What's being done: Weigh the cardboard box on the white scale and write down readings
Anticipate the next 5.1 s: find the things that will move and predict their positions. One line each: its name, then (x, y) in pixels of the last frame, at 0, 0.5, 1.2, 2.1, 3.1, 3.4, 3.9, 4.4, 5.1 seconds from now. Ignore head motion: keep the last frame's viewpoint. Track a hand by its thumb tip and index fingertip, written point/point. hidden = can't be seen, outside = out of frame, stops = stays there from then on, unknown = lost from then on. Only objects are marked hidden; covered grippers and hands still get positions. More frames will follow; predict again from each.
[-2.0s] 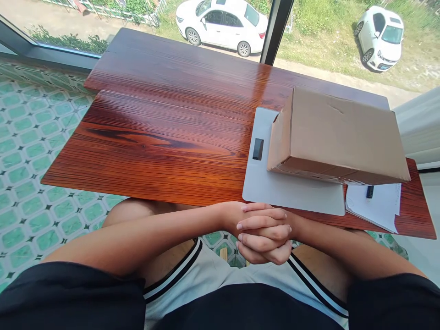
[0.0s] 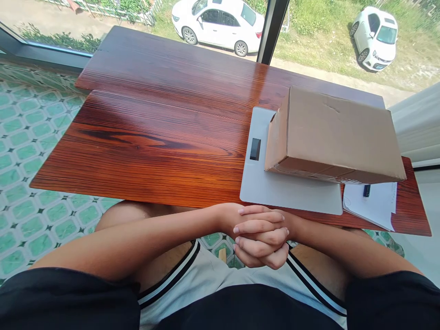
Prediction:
left hand: (240, 210)/(254, 227) (241, 211)/(252, 215) (245, 202)/(258, 223) (240, 213)/(251, 225) unknown

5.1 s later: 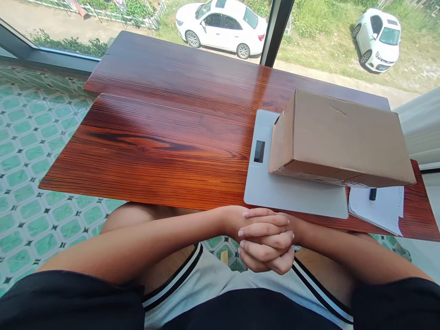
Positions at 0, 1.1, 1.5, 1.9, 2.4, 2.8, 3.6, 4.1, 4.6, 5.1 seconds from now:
left hand: (241, 211)/(254, 224) (250, 207)/(262, 218) (248, 212)/(262, 228) (244, 215)/(256, 238) (243, 217)/(258, 231) (259, 203)/(265, 206) (243, 217)/(256, 232) (245, 208)/(256, 202) (247, 217)/(242, 226) (243, 217)/(243, 229)

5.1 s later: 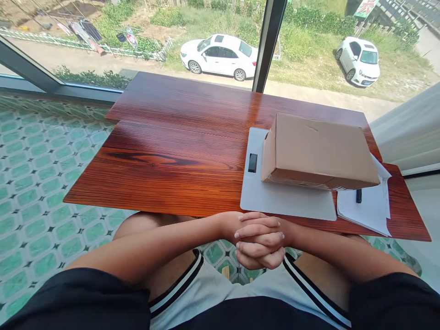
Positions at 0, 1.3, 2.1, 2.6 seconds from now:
left hand: (237, 219)/(239, 232) (241, 217)/(232, 222) (243, 212)/(251, 219) (246, 217)/(243, 220)

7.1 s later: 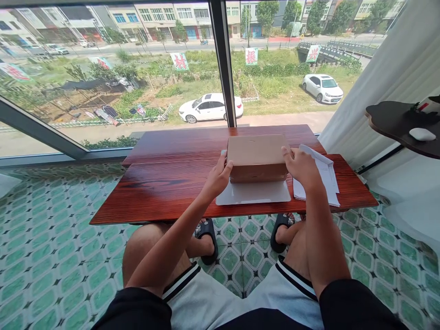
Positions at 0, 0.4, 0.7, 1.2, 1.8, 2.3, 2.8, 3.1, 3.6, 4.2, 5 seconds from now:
brown cardboard box: (257, 158) (257, 158) (256, 157) (249, 152) (229, 146) (211, 140) (188, 141) (177, 146) (178, 153) (182, 156) (180, 161)
left hand: (231, 161)/(230, 149) (232, 162)/(229, 149) (232, 161)/(228, 148) (221, 157)/(223, 143) (196, 154)/(196, 138) (174, 147)/(176, 131) (153, 142)/(151, 127) (139, 141)/(142, 130) (144, 145)/(146, 138) (155, 149)/(153, 141) (155, 152)/(152, 149)
right hand: (283, 148)/(285, 158) (283, 144)/(284, 159) (285, 143)/(285, 159) (279, 141)/(279, 155) (264, 140)/(264, 156) (246, 150)/(250, 143) (222, 167)/(234, 146) (215, 176)/(224, 151) (211, 177)/(218, 155) (212, 177)/(216, 160) (208, 182)/(215, 157)

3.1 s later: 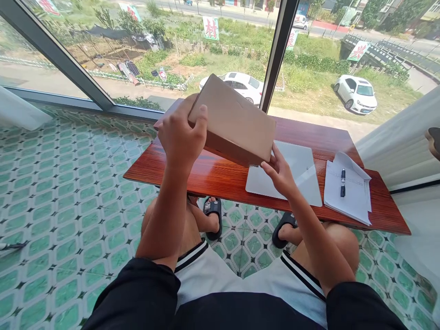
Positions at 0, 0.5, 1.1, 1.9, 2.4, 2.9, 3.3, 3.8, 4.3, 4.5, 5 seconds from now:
brown cardboard box: (234, 121) (230, 129) (230, 133) (224, 138) (219, 143) stops
left hand: (205, 106)/(203, 94) (204, 111)/(202, 104) (211, 119)/(205, 109) (204, 122)/(197, 118) (197, 132)/(191, 131) (191, 131)/(190, 128) (241, 144)/(248, 146) (286, 195)/(287, 201) (295, 215)/(295, 220) (312, 220)/(311, 221) (337, 227)/(343, 228)
right hand: (262, 163)/(269, 138) (257, 162)/(260, 142) (255, 163)/(256, 146) (250, 167)/(256, 142) (244, 174)/(249, 146) (245, 171)/(247, 146) (260, 164)/(252, 159) (277, 178)/(274, 180) (318, 173)/(317, 175) (335, 170)/(331, 169) (346, 181)/(335, 172)

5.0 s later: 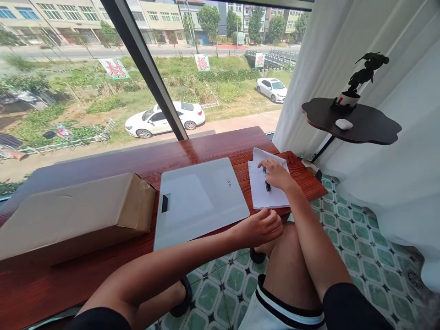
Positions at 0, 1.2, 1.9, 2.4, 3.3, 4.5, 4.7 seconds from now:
black pen: (266, 180) (278, 169) (282, 168) stops
left hand: (273, 228)/(280, 223) (273, 221)/(278, 208) stops
right hand: (270, 173)/(259, 169) (269, 160)/(265, 162) (262, 165)/(270, 172) stops

